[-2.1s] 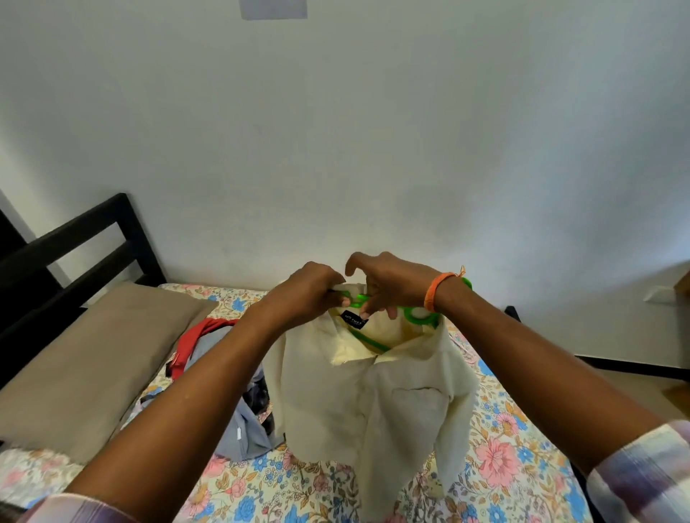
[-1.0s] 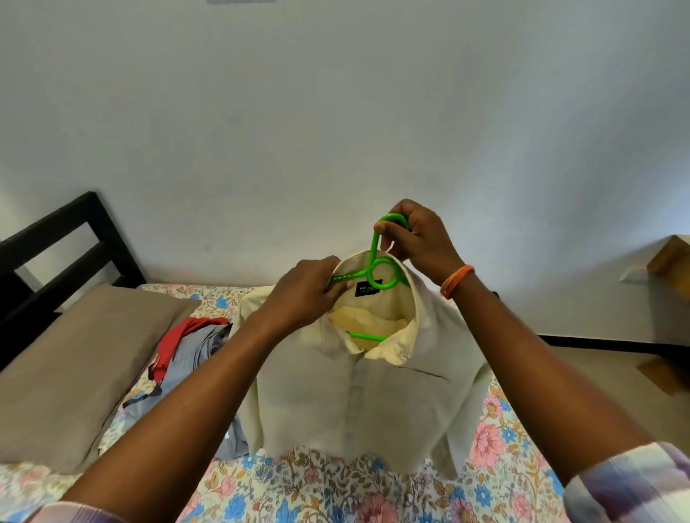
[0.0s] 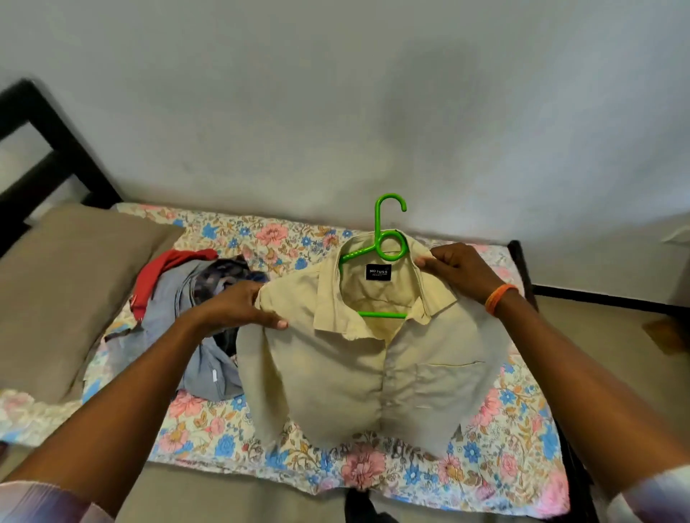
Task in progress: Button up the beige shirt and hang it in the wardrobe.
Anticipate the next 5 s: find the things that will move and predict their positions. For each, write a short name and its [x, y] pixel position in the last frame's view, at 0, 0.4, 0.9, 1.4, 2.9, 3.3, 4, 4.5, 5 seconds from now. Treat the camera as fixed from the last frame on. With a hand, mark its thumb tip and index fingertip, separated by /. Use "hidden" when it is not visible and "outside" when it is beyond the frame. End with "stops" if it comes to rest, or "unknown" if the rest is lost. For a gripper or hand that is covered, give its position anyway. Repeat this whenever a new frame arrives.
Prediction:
beige shirt: [379, 367] [350, 350] [344, 353] [331, 341] [357, 350] [356, 354] [340, 323] [382, 281] [515, 370]
green plastic hanger: [388, 250] [348, 271] [339, 283] [339, 283] [339, 283] [336, 282] [335, 264] [404, 207] [689, 224]
left hand: [284, 332]/[284, 312] [279, 324]/[271, 318] [287, 370]/[255, 372] [269, 353]/[277, 355] [302, 363]/[300, 357] [318, 354]/[310, 345] [307, 317]/[303, 309] [382, 211]/[386, 207] [629, 203]/[639, 181]
right hand: [419, 262]/[452, 274] [363, 272]/[378, 276] [351, 289]/[357, 281] [270, 368]/[276, 361] [340, 353]/[347, 351] [336, 284]/[340, 285] [330, 261]/[333, 260] [394, 195]/[399, 192] outside

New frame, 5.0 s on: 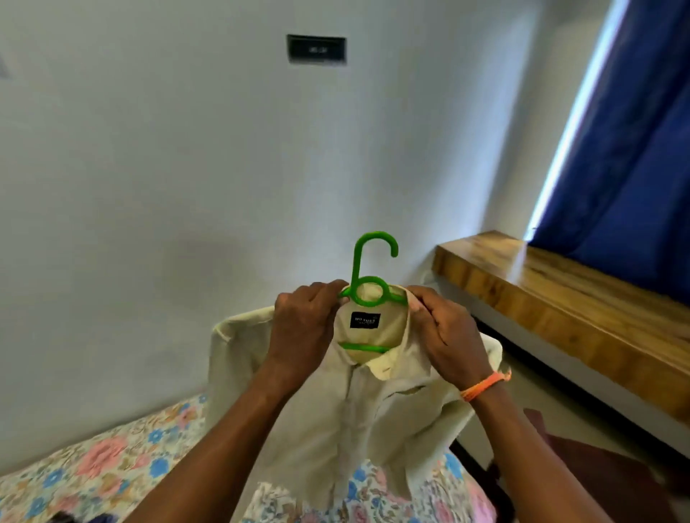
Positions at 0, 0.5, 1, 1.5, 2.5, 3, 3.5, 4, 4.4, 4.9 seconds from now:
beige shirt: [350, 404] outside hidden hidden hidden hidden hidden hidden hidden hidden
green plastic hanger: [369, 294] outside hidden hidden hidden hidden hidden hidden hidden hidden
left hand: [343, 296]/[343, 285] outside outside unknown
right hand: [412, 302]/[401, 293] outside unknown

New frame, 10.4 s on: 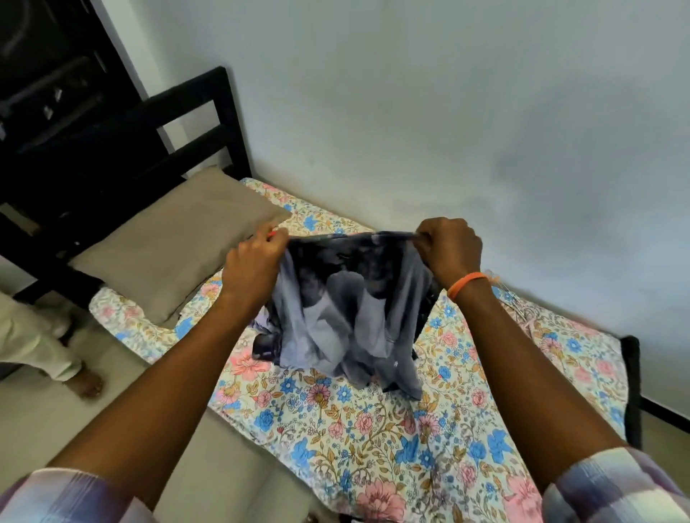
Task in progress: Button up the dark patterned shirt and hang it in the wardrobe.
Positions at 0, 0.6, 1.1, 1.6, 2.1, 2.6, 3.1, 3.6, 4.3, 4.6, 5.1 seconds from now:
dark patterned shirt with grey inside: [347, 307] [341, 296] [339, 330] [347, 366] [361, 372] [373, 371] [385, 376] [382, 371] [385, 373] stops
left hand: [264, 256]/[277, 239] [289, 231]/[285, 249] [320, 314]/[312, 298] [314, 373]/[301, 366] [330, 381]/[327, 377] [375, 395]/[370, 394] [399, 388]/[395, 391] [406, 406]/[394, 401] [426, 408]/[420, 412] [425, 412]/[422, 416] [425, 406]/[421, 412]
right hand: [421, 235]/[421, 239] [437, 196]/[440, 217] [351, 268]/[355, 278] [379, 345]/[392, 341] [381, 348]/[386, 343] [409, 347]/[409, 344] [413, 364]/[414, 366] [418, 393]/[416, 374] [424, 374]/[424, 382] [426, 382]/[423, 381] [431, 401]/[436, 393]

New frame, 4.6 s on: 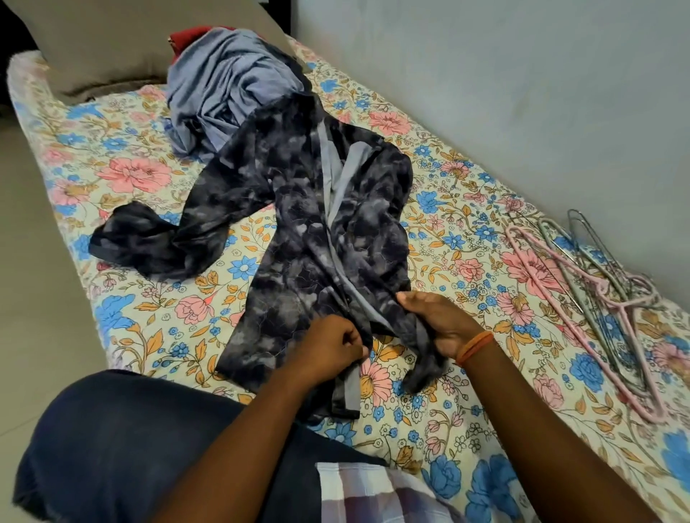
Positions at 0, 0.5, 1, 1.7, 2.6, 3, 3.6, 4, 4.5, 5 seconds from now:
left hand: [367, 350]/[358, 354] [371, 337]/[360, 344] [374, 333]/[365, 340] [374, 330]/[365, 338] [375, 335]/[368, 344] [371, 331]/[369, 340] [369, 329]/[370, 340] [365, 331]/[367, 343] [370, 333]/[368, 343] [358, 329]/[351, 346]
right hand: [394, 301]/[390, 303] [388, 334]/[405, 325] [420, 318]/[418, 314] [422, 308]/[424, 317] [443, 297]/[443, 301] [381, 339]/[381, 342] [378, 338]/[377, 332] [375, 342]/[376, 334] [370, 341]/[373, 335] [367, 342]/[368, 343]

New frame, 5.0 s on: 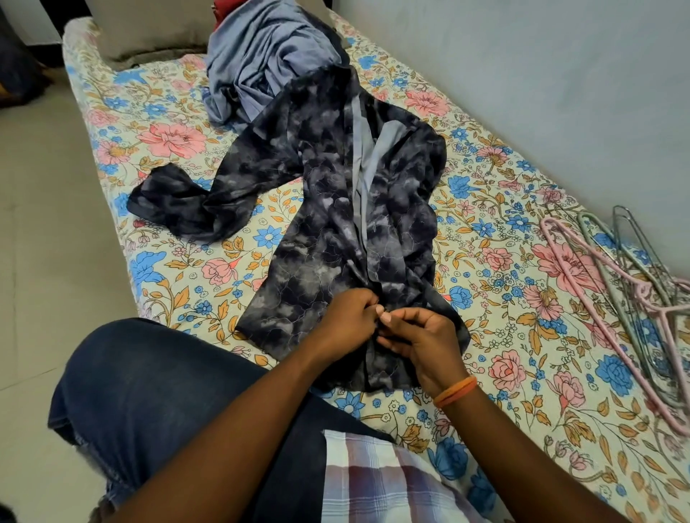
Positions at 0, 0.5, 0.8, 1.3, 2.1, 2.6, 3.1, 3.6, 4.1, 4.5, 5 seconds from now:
left hand: [376, 305]/[367, 321] [376, 319]/[369, 329] [379, 321]/[368, 325] [356, 280]/[360, 284] [378, 276]/[378, 283] [370, 274]/[375, 282] [364, 273]/[370, 280] [365, 273]/[368, 283] [361, 271]/[360, 291] [374, 277]/[371, 266] [355, 233]/[355, 240]
right hand: [384, 317]/[385, 319] [405, 288]/[407, 285] [379, 289]/[386, 279] [386, 278]/[388, 276] [387, 275]/[386, 274] [382, 283]/[378, 274] [378, 286]/[374, 275] [375, 282]/[374, 275] [384, 276]/[375, 279] [360, 235]/[368, 229] [389, 243]/[386, 238]

